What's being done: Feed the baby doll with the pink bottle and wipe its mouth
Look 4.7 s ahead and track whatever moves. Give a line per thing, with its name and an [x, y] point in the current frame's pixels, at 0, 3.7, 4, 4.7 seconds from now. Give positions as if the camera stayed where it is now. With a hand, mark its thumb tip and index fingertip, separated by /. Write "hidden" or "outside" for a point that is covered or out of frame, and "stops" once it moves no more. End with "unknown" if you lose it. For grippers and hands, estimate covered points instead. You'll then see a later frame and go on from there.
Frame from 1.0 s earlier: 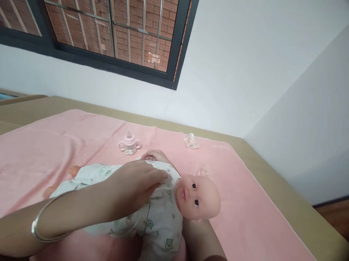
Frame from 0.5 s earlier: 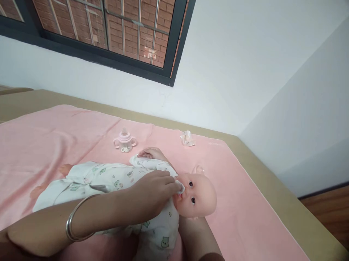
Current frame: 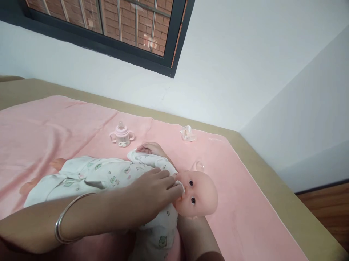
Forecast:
small white wipe: [181, 186] [88, 143] stops
left hand: [164, 194]/[174, 197] [174, 176]/[175, 170] [149, 194]/[148, 191] [116, 203]/[133, 183]
right hand: [142, 148]/[142, 149] [196, 171]/[189, 179] [192, 170]/[188, 180] [171, 205]/[171, 191]

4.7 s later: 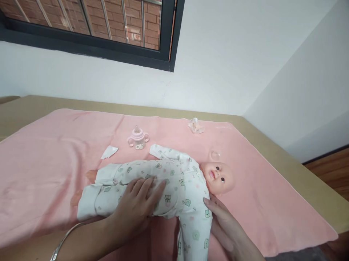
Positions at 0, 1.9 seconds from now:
left hand: [152, 201]/[164, 181] [155, 184]/[166, 174]

